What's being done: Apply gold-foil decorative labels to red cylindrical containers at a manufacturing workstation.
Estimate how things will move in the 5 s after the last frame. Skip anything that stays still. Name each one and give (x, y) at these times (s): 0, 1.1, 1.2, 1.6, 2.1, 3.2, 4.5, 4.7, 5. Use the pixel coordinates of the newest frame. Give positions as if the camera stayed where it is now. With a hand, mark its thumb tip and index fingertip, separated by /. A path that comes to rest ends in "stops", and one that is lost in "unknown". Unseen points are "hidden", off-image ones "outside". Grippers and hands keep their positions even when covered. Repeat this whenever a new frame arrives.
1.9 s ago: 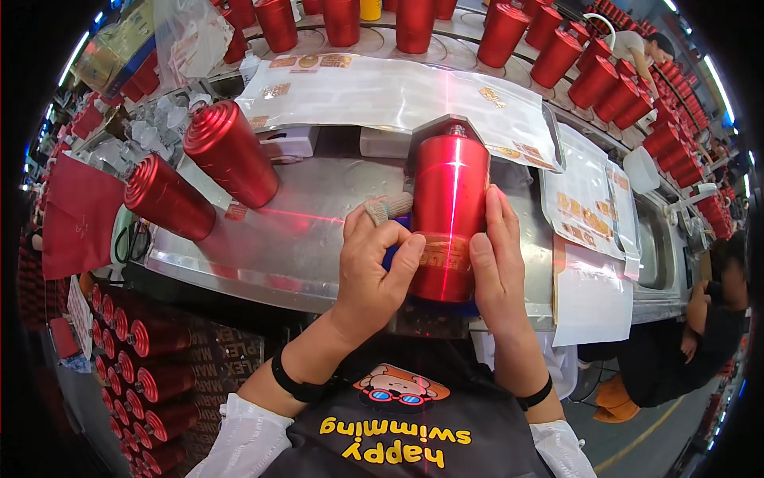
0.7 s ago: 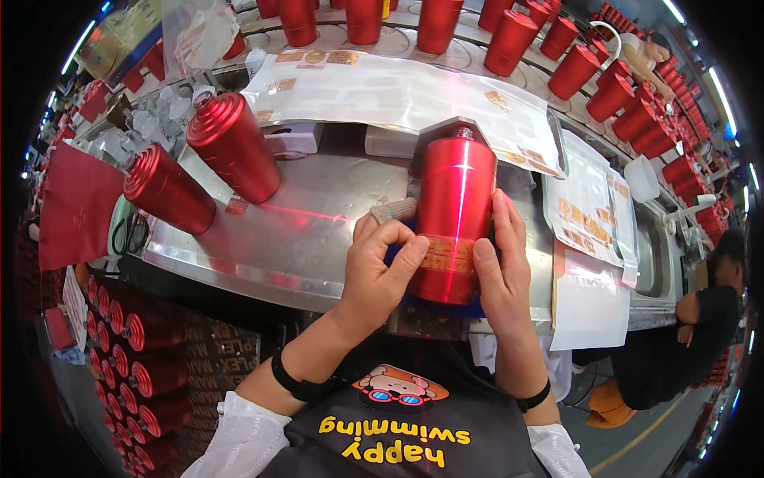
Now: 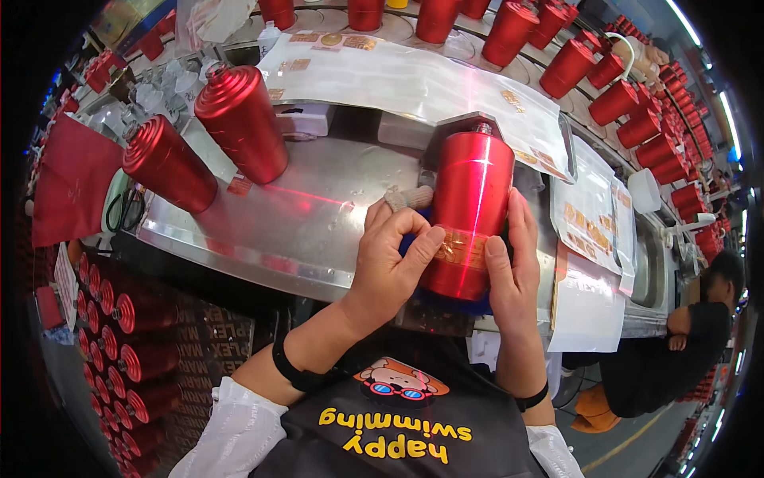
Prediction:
left hand: (439, 238)/(423, 242) (443, 239)/(419, 209) (456, 243)/(423, 198) (466, 294)/(469, 238) (450, 291)/(432, 214) (450, 295)/(432, 210) (436, 253)/(425, 207) (441, 259)/(422, 207) (447, 271)/(423, 205)
right hand: (491, 237)/(513, 191) (492, 238)/(515, 192) (491, 238)/(514, 192) (491, 238)/(514, 192) (498, 241)/(514, 195) (483, 285)/(493, 248) (467, 295)/(489, 256) stops

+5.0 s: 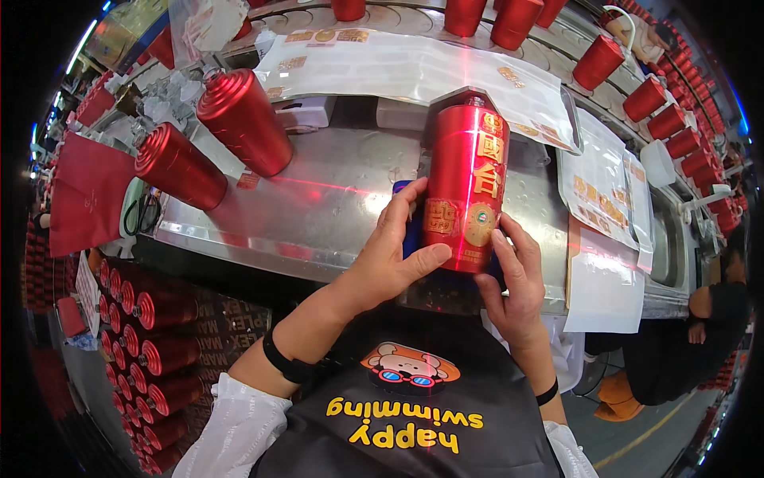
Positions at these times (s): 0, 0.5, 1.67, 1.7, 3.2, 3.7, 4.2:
left hand: (447, 246)/(424, 184) (416, 231)/(401, 181) (427, 242)/(422, 217) (427, 245)/(418, 224) (433, 264)/(431, 241) (436, 238)/(426, 240) (436, 249)/(425, 241)

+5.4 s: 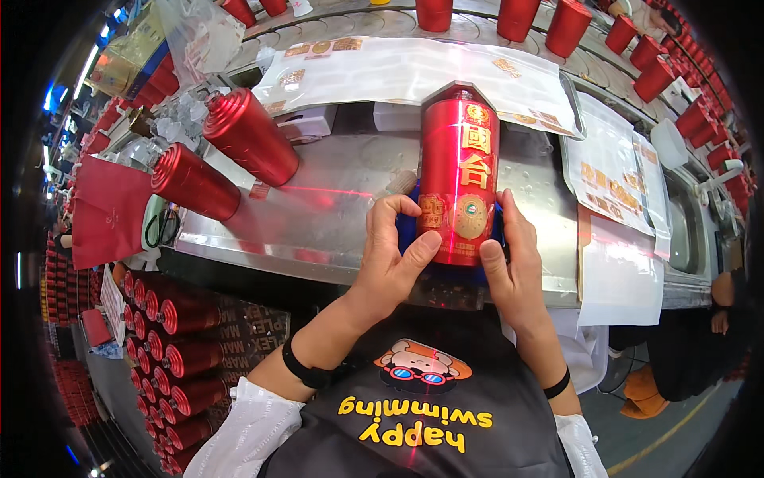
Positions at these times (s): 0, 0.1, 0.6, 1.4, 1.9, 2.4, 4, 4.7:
green plastic squeegee: hidden hidden hidden (527, 228) (519, 246) (515, 247) (508, 184) (507, 194)
left hand: (435, 236)/(412, 210) (435, 239)/(415, 211) (437, 243)/(412, 196) (448, 267)/(434, 190) (447, 260)/(433, 188) (441, 262)/(406, 186) (447, 262)/(415, 185) (457, 263)/(411, 177)
right hand: (483, 245)/(509, 195) (480, 244)/(509, 196) (480, 249)/(506, 196) (520, 236)/(537, 196) (527, 234)/(535, 210) (521, 233)/(524, 215) (500, 205)/(503, 183) (501, 186)/(509, 172)

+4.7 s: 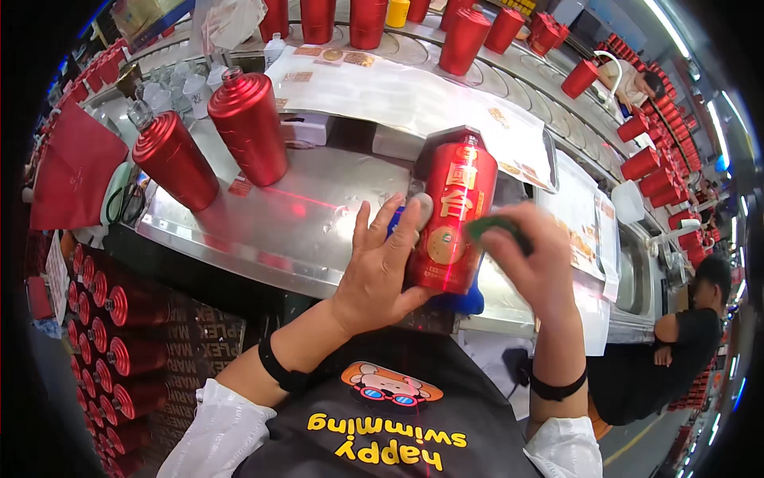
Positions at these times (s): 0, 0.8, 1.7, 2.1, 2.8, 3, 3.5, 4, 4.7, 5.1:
green plastic squeegee: (497, 232) (513, 214) (462, 310) (488, 214) (511, 256) (484, 265) (505, 260) (500, 240) (467, 303) (455, 279)
left hand: (437, 288)/(415, 203) (443, 289)/(413, 203) (451, 288)/(421, 202) (455, 291)/(425, 204) (449, 298)/(477, 257) (436, 282)/(436, 224) (455, 286)/(469, 223) (481, 207)/(494, 177) (422, 284)/(406, 216) (423, 280)/(421, 210)
right hand: (492, 225)/(501, 213) (495, 220)/(502, 205) (459, 307)/(457, 278) (484, 219)/(494, 206) (515, 240)/(513, 239) (498, 248)/(498, 245) (513, 245)/(510, 245) (506, 227)/(503, 226) (461, 312)/(476, 291) (468, 303)/(472, 289)

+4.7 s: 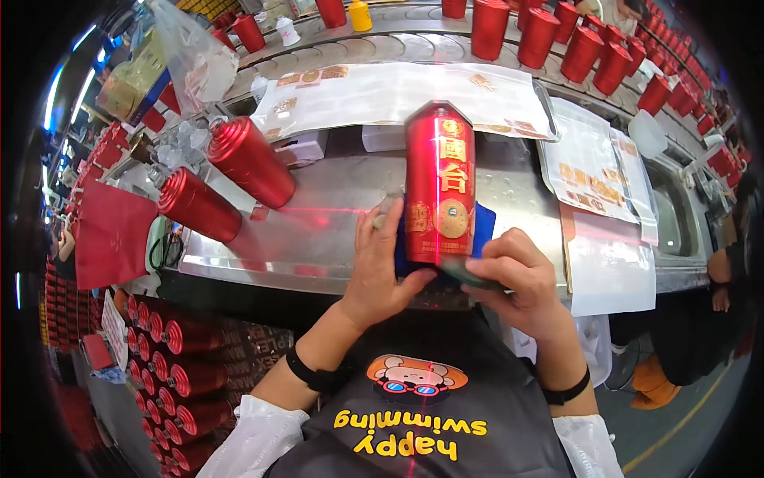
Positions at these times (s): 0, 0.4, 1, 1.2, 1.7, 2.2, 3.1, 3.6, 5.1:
green plastic squeegee: (472, 274) (452, 250) (581, 251) (596, 271) (621, 310) (637, 337) hidden hidden (529, 243)
white paper sheet: (612, 268) (612, 268) (612, 268) (611, 271) (636, 265) (655, 266) (573, 338) stops
left hand: (429, 263)/(398, 202) (434, 260)/(409, 192) (417, 272)/(423, 237) (412, 271)/(419, 238) (406, 270)/(404, 235) (408, 271)/(407, 235) (411, 274)/(394, 227) (413, 254)/(388, 202) (460, 332)/(471, 316)
right hand: (471, 284)/(475, 260) (474, 274)/(465, 257) (572, 276)/(570, 252) (581, 314)/(594, 292) (646, 302)/(653, 302) (660, 309)/(657, 302) (611, 324)/(618, 306) (544, 261)/(545, 246) (570, 293)/(575, 286)

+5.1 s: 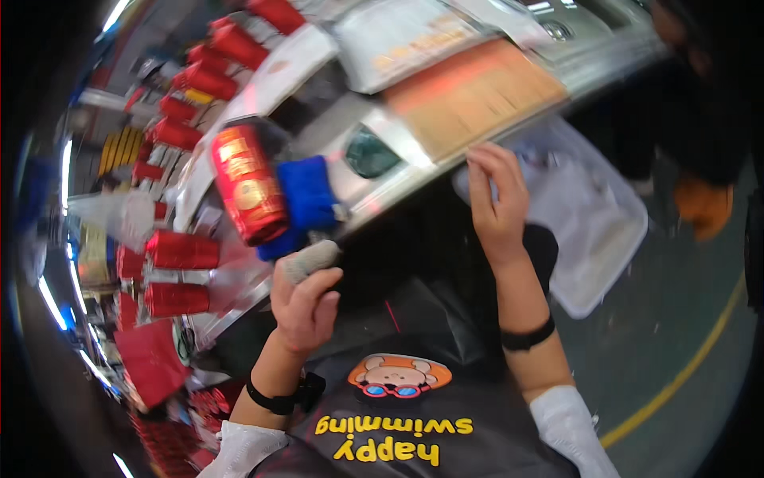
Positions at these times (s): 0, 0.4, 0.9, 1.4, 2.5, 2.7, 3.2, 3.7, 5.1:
left hand: (336, 286)/(332, 266) (420, 222)/(418, 220) (414, 187)/(410, 177) (434, 185)/(415, 166) (314, 242)/(309, 249) (309, 266)/(304, 269) (312, 268)/(308, 262) (323, 226)/(311, 218) unknown
right hand: (469, 169)/(466, 158) (467, 212)/(468, 212) (461, 204)/(463, 207) (468, 211)/(467, 213) (452, 190)/(454, 188) (465, 195)/(466, 195) (465, 220)/(466, 218) (406, 223)/(400, 218) (348, 249)/(345, 243)

